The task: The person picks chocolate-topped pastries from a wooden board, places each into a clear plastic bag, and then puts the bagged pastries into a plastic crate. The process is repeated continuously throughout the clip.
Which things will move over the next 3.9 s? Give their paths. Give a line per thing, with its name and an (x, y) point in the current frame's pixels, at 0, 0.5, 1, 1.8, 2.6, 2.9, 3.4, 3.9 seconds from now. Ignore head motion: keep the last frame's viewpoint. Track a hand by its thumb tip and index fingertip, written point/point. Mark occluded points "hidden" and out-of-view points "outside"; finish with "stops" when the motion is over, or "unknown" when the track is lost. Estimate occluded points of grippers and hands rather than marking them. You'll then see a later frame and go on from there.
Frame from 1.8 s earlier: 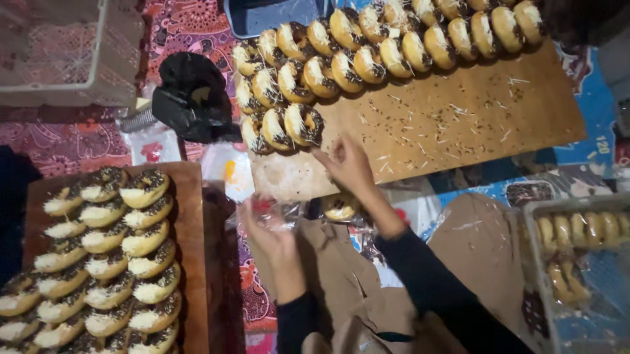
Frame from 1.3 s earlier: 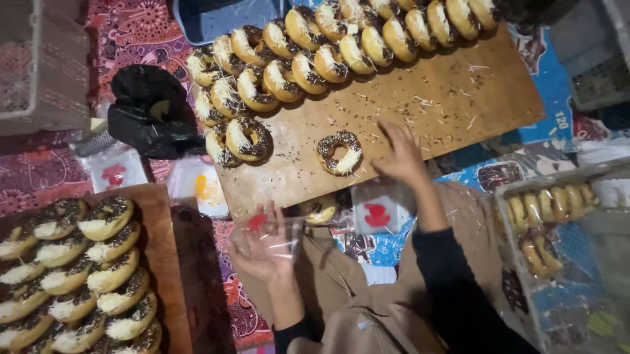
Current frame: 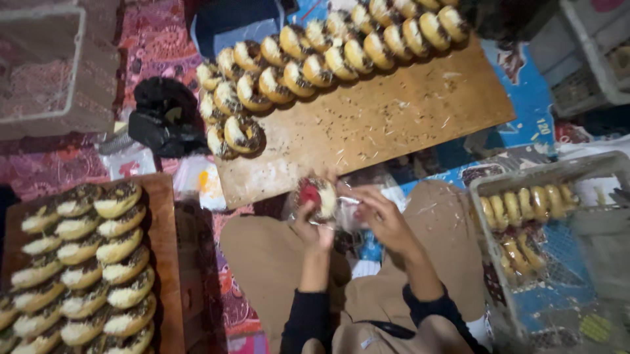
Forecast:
chocolate and cheese donut: (317, 199) (358, 251) (320, 222) (286, 233) (311, 198) stops
chocolate and cheese donut: (243, 134) (243, 134) (243, 134) (243, 134) (243, 134) (243, 134) (243, 134) (307, 128)
clear plastic bag with red logo: (314, 200) (361, 246) (325, 220) (288, 235) (311, 199) stops
clear plastic bag with red logo: hidden hidden hidden hidden (365, 204) (369, 203) (252, 197) (209, 219)
left hand: (317, 206)/(317, 177) (346, 220)/(339, 217) (319, 244)/(320, 231) (268, 243)/(268, 246) (337, 211)/(330, 203) (371, 196)/(370, 193) (241, 194)/(243, 181) (177, 227)/(198, 207)
right hand: (348, 208)/(342, 189) (369, 216)/(362, 208) (355, 226)/(345, 216) (310, 238)/(315, 242) (363, 195)/(367, 193) (376, 212)/(372, 206) (272, 220)/(264, 200) (321, 139)/(328, 104)

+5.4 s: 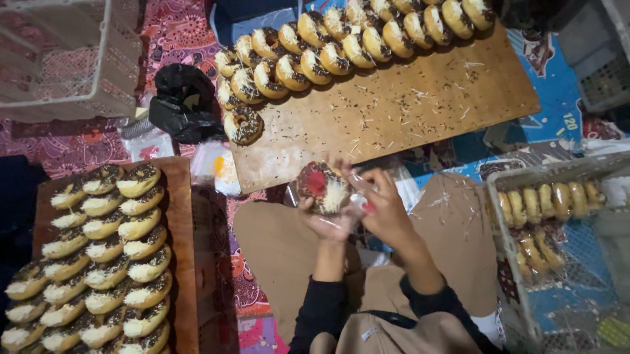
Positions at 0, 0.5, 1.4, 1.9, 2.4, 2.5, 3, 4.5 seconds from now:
chocolate and cheese donut: (321, 189) (321, 189) (321, 189) (321, 189) (361, 227) (370, 235) (422, 284) (579, 250)
chocolate and cheese donut: (324, 189) (360, 246) (299, 234) (299, 244) (323, 196) (325, 194) (408, 301) (564, 253)
clear plastic bag with red logo: (321, 190) (321, 190) (321, 190) (321, 190) (362, 222) (372, 230) (434, 278) hidden
clear plastic bag with red logo: (322, 189) (361, 244) (299, 236) (299, 244) (323, 193) (326, 192) (428, 292) hidden
bagged donut: hidden hidden hidden hidden hidden hidden (416, 273) (594, 246)
left hand: (312, 201)/(327, 158) (346, 208)/(349, 203) (272, 211)/(276, 208) (278, 247)/(277, 251) (314, 175)/(318, 178) (320, 174)/(327, 177) (426, 312)/(440, 259) (328, 227)/(307, 210)
right hand: (345, 210)/(350, 179) (369, 220)/(362, 206) (369, 214)/(360, 182) (319, 242)/(320, 249) (329, 184)/(348, 180) (329, 184)/(338, 184) (425, 303)/(451, 251) (381, 193)/(382, 192)

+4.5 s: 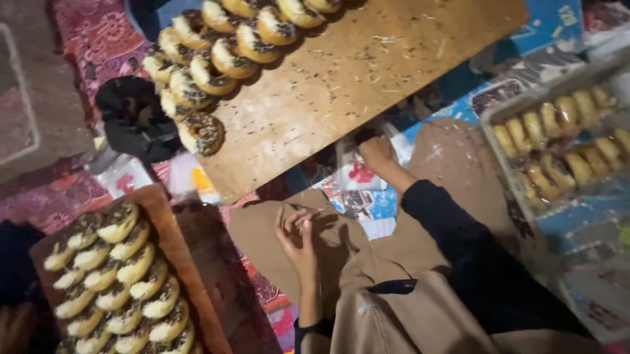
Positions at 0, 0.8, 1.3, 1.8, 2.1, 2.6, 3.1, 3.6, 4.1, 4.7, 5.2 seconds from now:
chocolate and cheese donut: (201, 134) (201, 134) (201, 134) (264, 130) (320, 108) (318, 151) (297, 190) (340, 184) (339, 207) (289, 254) (286, 232)
clear plastic bag with red logo: (362, 167) (351, 177) (207, 220) (217, 235) (234, 215) (254, 189) (295, 189) (334, 200) (338, 208) (290, 258) (289, 233)
left hand: (313, 220)/(288, 207) (369, 178)/(374, 172) (194, 216)/(195, 209) (177, 254)/(190, 219) (197, 241)/(210, 206) (227, 204)/(245, 178) (273, 198)/(274, 156) (314, 199)/(305, 180) (334, 231)/(326, 235) (253, 231)/(252, 231) (272, 245)/(272, 251)
right hand: (367, 158)/(368, 156) (377, 187)/(368, 176) (230, 178)/(239, 156) (272, 146)/(272, 102) (330, 140)/(348, 89) (318, 177)/(339, 140) (310, 216)/(321, 170) (341, 213)/(337, 206) (345, 233)/(340, 220) (340, 223)/(322, 193) (324, 217)/(330, 217)

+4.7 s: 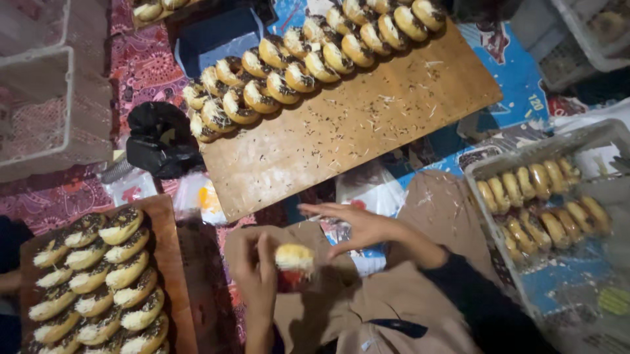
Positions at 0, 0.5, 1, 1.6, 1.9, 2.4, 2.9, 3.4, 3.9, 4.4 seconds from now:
chocolate and cheese donut: (294, 264) (286, 263) (319, 211) stops
chocolate and cheese donut: (428, 14) (428, 14) (428, 14) (428, 14) (428, 14) (428, 14) (428, 14) (428, 10) (421, 108) (394, 115)
clear plastic bag with red logo: (294, 267) (287, 264) (319, 211) stops
clear plastic bag with red logo: hidden hidden (362, 213) (364, 204) (373, 196) (376, 163) (361, 173) (274, 219) (300, 208) (291, 224)
left hand: (265, 237)/(264, 237) (271, 272)/(270, 279) (320, 217)/(306, 209) (347, 223)/(335, 211) (389, 210)/(395, 199) (392, 190)/(403, 168) (340, 172)/(328, 154) (255, 210)/(265, 199) (272, 205)/(283, 194) (269, 223)/(279, 212)
right hand: (342, 247)/(328, 216) (323, 253)/(329, 254) (369, 199)/(366, 189) (360, 198)/(363, 198) (388, 217)/(381, 208) (378, 191)/(371, 161) (364, 207)/(352, 168) (413, 7)/outside (421, 125)/(448, 86) (380, 135)/(410, 108)

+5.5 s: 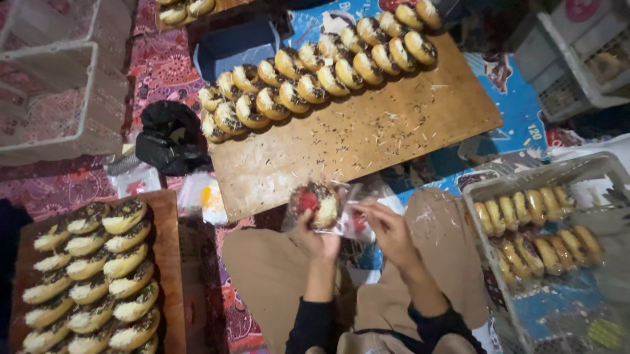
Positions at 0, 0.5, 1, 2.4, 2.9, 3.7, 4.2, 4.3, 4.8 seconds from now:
chocolate and cheese donut: (317, 205) (370, 249) (326, 226) (310, 210) stops
chocolate and cheese donut: (420, 47) (420, 47) (420, 47) (420, 47) (420, 47) (420, 47) (434, 75) (422, 107) (382, 148)
clear plastic bag with red logo: (317, 206) (370, 247) (328, 227) (311, 210) stops
clear plastic bag with red logo: hidden hidden hidden (356, 220) (351, 217) (308, 182) (293, 203) (291, 205) (301, 204)
left hand: (315, 212)/(322, 188) (350, 234)/(346, 228) (328, 252)/(328, 239) (304, 222)/(296, 215) (370, 249)/(367, 242) (293, 164)/(297, 163) (263, 192)/(275, 187) (264, 194)/(277, 188) (268, 205)/(292, 193)
right hand: (349, 223)/(346, 201) (379, 220)/(372, 204) (346, 254)/(343, 243) (362, 215)/(366, 212) (359, 212)/(362, 208) (383, 141)/(380, 133) (427, 89)/(455, 57) (425, 120)/(445, 82) (370, 164)/(396, 143)

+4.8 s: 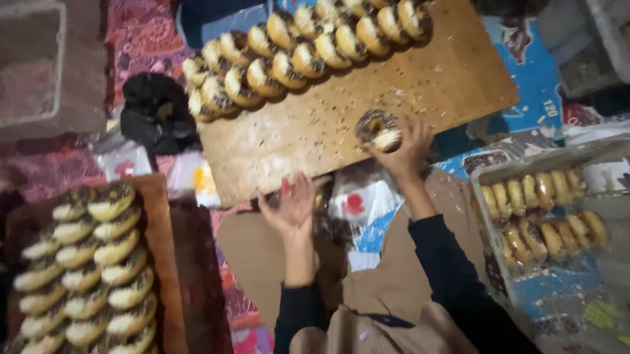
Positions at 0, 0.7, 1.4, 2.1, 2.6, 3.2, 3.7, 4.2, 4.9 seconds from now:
chocolate and cheese donut: (379, 131) (345, 220) (342, 223) (353, 210) (309, 208) (358, 273) (335, 246) (268, 226) (296, 200)
clear plastic bag with red logo: (293, 194) (294, 203) (288, 201) (297, 202) (301, 202) (359, 260) (336, 232) (273, 226) (297, 203)
left hand: (257, 197)/(283, 182) (269, 203)/(278, 182) (271, 201)/(274, 181) (280, 204)/(284, 180) (306, 212)/(312, 170) (341, 230)/(339, 223) (330, 262)/(326, 253) (240, 204)/(243, 208) (276, 207)/(268, 205)
right hand: (366, 149)/(394, 126) (330, 230)/(345, 198) (337, 241)/(353, 198) (347, 226)/(364, 186) (324, 230)/(325, 183) (372, 224)/(368, 204) (346, 255)/(346, 245) (296, 214)/(292, 199) (358, 196)/(363, 189)

